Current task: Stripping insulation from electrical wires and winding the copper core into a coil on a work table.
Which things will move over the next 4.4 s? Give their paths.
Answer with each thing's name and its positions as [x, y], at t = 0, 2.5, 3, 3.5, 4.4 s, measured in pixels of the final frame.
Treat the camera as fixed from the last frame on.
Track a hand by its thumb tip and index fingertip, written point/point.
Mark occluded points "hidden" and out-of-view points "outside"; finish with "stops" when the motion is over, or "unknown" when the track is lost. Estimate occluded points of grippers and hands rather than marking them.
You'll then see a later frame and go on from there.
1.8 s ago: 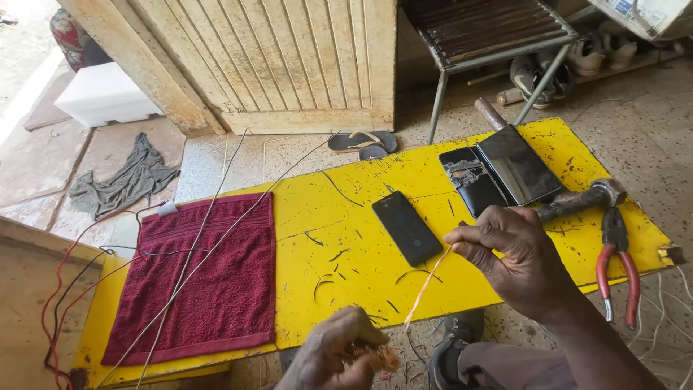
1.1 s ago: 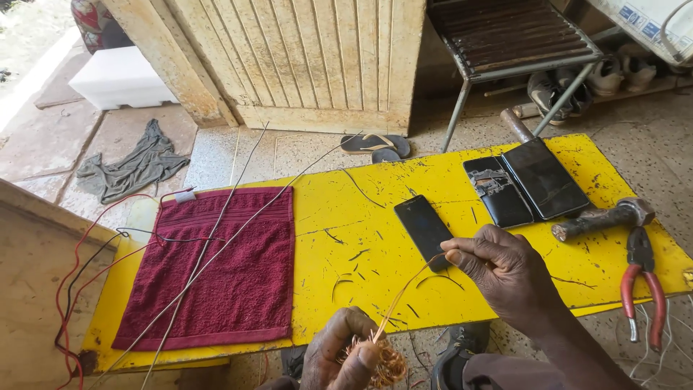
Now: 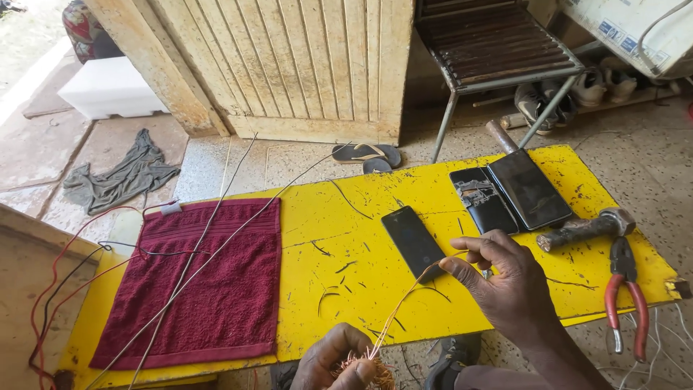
copper wire coil: [370, 374] hidden hidden [405, 295] [388, 267]
right hand: [447, 267]/[454, 244] [492, 241]/[494, 227] [501, 234]/[488, 220] [508, 220]/[496, 206] [508, 210]/[488, 209]

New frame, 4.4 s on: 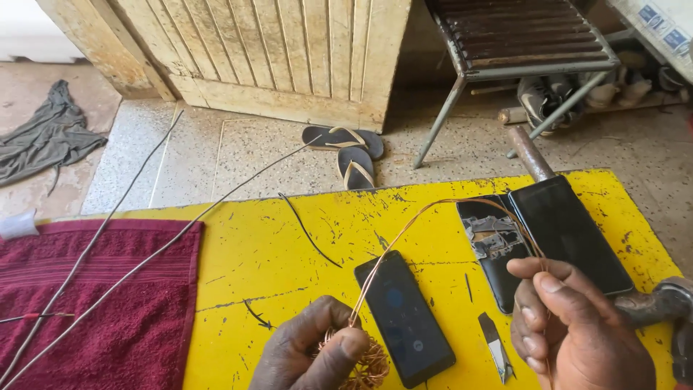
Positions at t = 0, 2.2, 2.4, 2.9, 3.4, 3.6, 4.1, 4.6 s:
copper wire coil: [357, 361] [406, 384] outside outside outside outside outside [359, 373]
left hand: [364, 325]/[357, 349] [401, 360]/[401, 377] [400, 366]/[402, 383] [394, 364]/[406, 384] [365, 352]/[382, 375] [359, 344]/[393, 360] [381, 354]/outside [343, 327]/[353, 356]
right hand: [544, 279]/[509, 268] [511, 304]/[489, 245] [544, 319]/[556, 223] [471, 311]/[441, 299] [499, 300]/[463, 277] [499, 300]/[467, 273] [506, 298]/[473, 283] [552, 282]/[501, 275]

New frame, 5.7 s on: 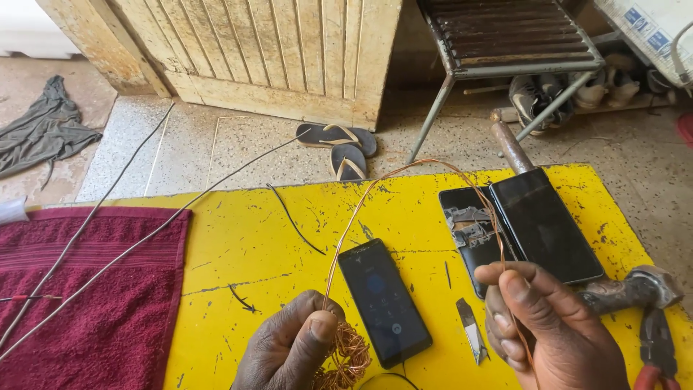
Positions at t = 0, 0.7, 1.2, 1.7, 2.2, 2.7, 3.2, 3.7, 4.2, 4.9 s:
copper wire coil: [342, 360] [344, 350] [352, 367] outside outside outside outside outside outside outside
left hand: [330, 306]/[341, 338] [334, 305]/[336, 333] [341, 309]/[367, 337] [377, 358]/[364, 386] [371, 365]/[381, 386] [368, 376]/outside [340, 356]/[350, 374] [334, 364]/outside [334, 367]/outside [326, 368]/outside
right hand: [511, 282]/[477, 278] [509, 276]/[474, 271] [508, 272]/[476, 269] [480, 305]/[456, 291] [458, 307]/[446, 296] [470, 309]/[450, 263] [528, 322]/[556, 212] [496, 344]/[517, 217] [470, 353]/[525, 224] [470, 321]/[493, 239]

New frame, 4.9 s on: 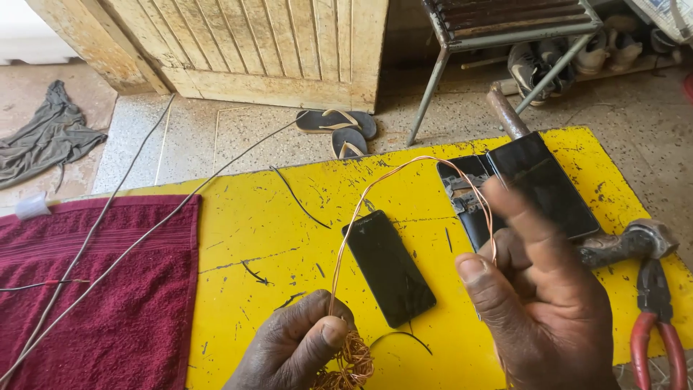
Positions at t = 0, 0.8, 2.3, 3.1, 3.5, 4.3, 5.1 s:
copper wire coil: [346, 364] [351, 378] [358, 382] [357, 378] [363, 360] [275, 357] [314, 314]
left hand: [338, 321]/[345, 347] [346, 334]/[352, 360] [352, 337]/[362, 364] [351, 337]/[367, 364] [352, 312]/[352, 347] [251, 318]/[277, 337] [297, 281]/[309, 303]
right hand: [468, 270]/[487, 194] [490, 249]/[467, 270] [479, 250]/[459, 236] [468, 255]/[456, 249] [445, 244]/[433, 238] [403, 255]/[396, 229] [419, 273]/[421, 239]

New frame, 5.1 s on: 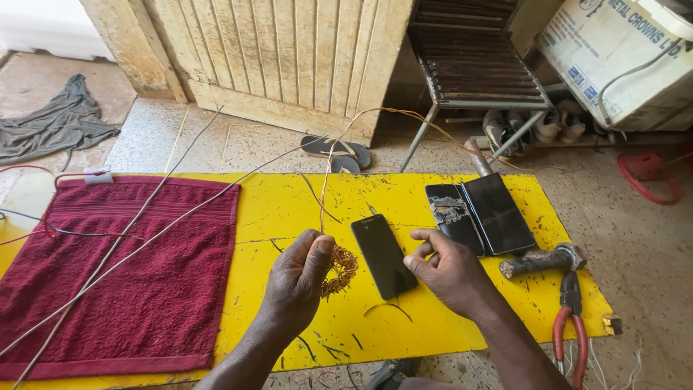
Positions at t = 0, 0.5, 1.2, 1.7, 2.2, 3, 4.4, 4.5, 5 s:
copper wire coil: [336, 271] [336, 272] [335, 273] [333, 270] [339, 273] [327, 298] [349, 306] [350, 308] [328, 281]
left hand: [329, 243]/[330, 265] [330, 243]/[329, 266] [328, 244]/[330, 265] [325, 243]/[325, 266] [334, 246]/[330, 269] [330, 266]/[326, 287] [343, 274]/[344, 295] [344, 278]/[340, 298] [317, 252]/[316, 272]
right hand: [410, 256]/[412, 236] [390, 260]/[407, 227] [365, 259]/[405, 208] [398, 244]/[410, 214] [399, 264]/[410, 217] [449, 245]/[436, 235] [404, 248]/[389, 237] [394, 259]/[380, 246] [361, 273]/[336, 267]

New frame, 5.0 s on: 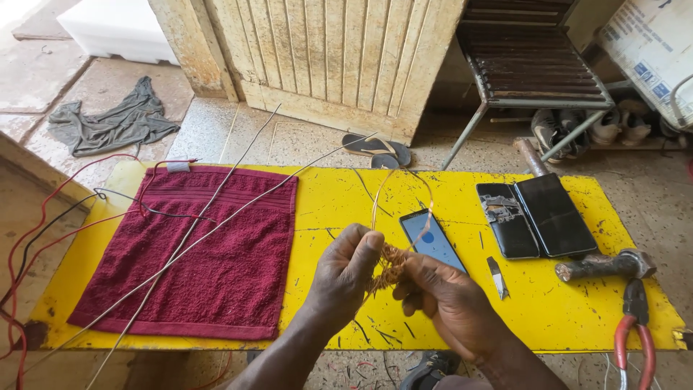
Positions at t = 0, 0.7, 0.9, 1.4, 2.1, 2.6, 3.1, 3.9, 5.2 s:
copper wire coil: [384, 269] [363, 256] [364, 253] [322, 225] [390, 354] [393, 361] [380, 366] [364, 341] [369, 288]
left hand: [378, 240]/[375, 259] [357, 226]/[353, 247] [365, 229]/[352, 245] [325, 197]/[314, 215] [400, 323]/[401, 340] [400, 322]/[402, 332] [383, 306]/[400, 353] [375, 287]/[399, 333] [362, 252]/[364, 274]
right hand: [416, 264]/[389, 257] [344, 349]/[331, 339] [346, 346]/[332, 339] [554, 349]/[538, 342] [607, 237]/[589, 220] [500, 222]/[492, 202] [486, 264]/[479, 238] [471, 273]/[454, 255] [359, 334]/[361, 312]

